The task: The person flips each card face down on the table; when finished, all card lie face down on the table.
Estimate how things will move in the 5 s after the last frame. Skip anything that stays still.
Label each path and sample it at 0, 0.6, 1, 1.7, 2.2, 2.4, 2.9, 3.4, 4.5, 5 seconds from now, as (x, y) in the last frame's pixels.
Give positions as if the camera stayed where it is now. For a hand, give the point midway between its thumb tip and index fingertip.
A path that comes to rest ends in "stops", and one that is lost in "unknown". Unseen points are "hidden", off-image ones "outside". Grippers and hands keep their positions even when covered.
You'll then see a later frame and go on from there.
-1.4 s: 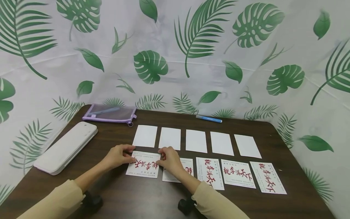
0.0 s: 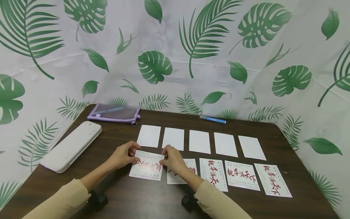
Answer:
white card with red calligraphy on one side: (147, 165) (155, 146) (158, 135) (152, 145) (140, 161) (138, 163) stops
white card with red calligraphy on one side: (182, 172) (182, 172) (182, 172) (182, 172) (182, 172) (182, 172) (182, 172) (182, 172) (183, 171) (181, 164)
left hand: (141, 154) (144, 141) (152, 136) (141, 141) (131, 156) (129, 158) (128, 160) (146, 156) (171, 164) (172, 154)
right hand: (163, 158) (161, 145) (158, 146) (166, 145) (157, 163) (155, 164) (154, 165) (175, 153) (194, 162) (195, 155)

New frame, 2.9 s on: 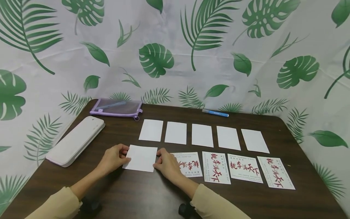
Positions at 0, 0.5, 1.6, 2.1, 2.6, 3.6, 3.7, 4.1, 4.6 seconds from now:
white card with red calligraphy on one side: (186, 165) (186, 165) (186, 165) (184, 159) (186, 145) (183, 142) (182, 146) (179, 160) (177, 162)
left hand: (131, 155) (149, 151) (174, 159) (175, 149) (176, 138) (171, 142) (170, 145) (168, 159) (166, 163)
right hand: (157, 159) (178, 147) (196, 156) (198, 149) (179, 151) (197, 143) (197, 146) (193, 160) (193, 164)

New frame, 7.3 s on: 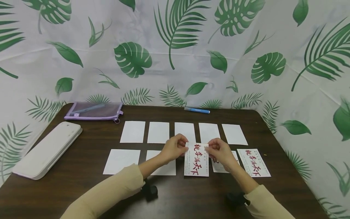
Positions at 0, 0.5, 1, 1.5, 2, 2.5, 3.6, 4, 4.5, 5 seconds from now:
white card with red calligraphy on one side: (197, 159) (188, 135) (192, 137) (194, 154) (195, 163) stops
white card with red calligraphy on one side: (226, 162) (226, 162) (226, 162) (226, 162) (226, 162) (226, 162) (226, 161) (227, 161) (227, 161) (219, 151)
left hand: (189, 145) (187, 132) (184, 135) (185, 153) (184, 164) (183, 167) (214, 153) (215, 154) (215, 152) (208, 141)
right hand: (209, 146) (190, 147) (205, 136) (205, 153) (205, 161) (205, 163) (236, 153) (237, 154) (238, 151) (233, 142)

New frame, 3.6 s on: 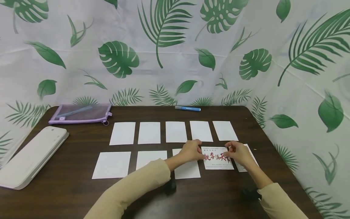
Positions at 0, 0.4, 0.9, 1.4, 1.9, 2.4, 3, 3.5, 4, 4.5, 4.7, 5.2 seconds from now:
white card with red calligraphy on one side: (217, 158) (218, 158) (218, 158) (210, 148) (208, 129) (204, 132) (210, 146) (217, 157) stops
left hand: (205, 150) (206, 152) (205, 150) (198, 139) (201, 128) (192, 131) (198, 145) (205, 161) (204, 163) (213, 154) (224, 152) (233, 149)
right hand: (226, 150) (227, 150) (228, 148) (222, 139) (206, 140) (219, 132) (223, 145) (229, 154) (228, 156) (241, 146) (249, 146) (250, 147)

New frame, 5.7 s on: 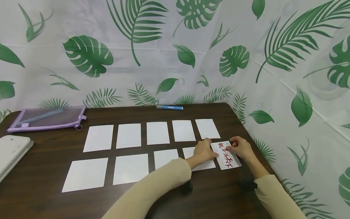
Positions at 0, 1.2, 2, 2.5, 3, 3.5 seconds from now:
white card with red calligraphy on one side: (226, 155) (228, 151) (211, 133) (216, 129) (220, 134) (225, 147)
left hand: (216, 148) (215, 146) (204, 130) (210, 122) (210, 139) (217, 150)
right hand: (231, 145) (235, 138) (216, 139) (225, 131) (232, 133) (235, 144)

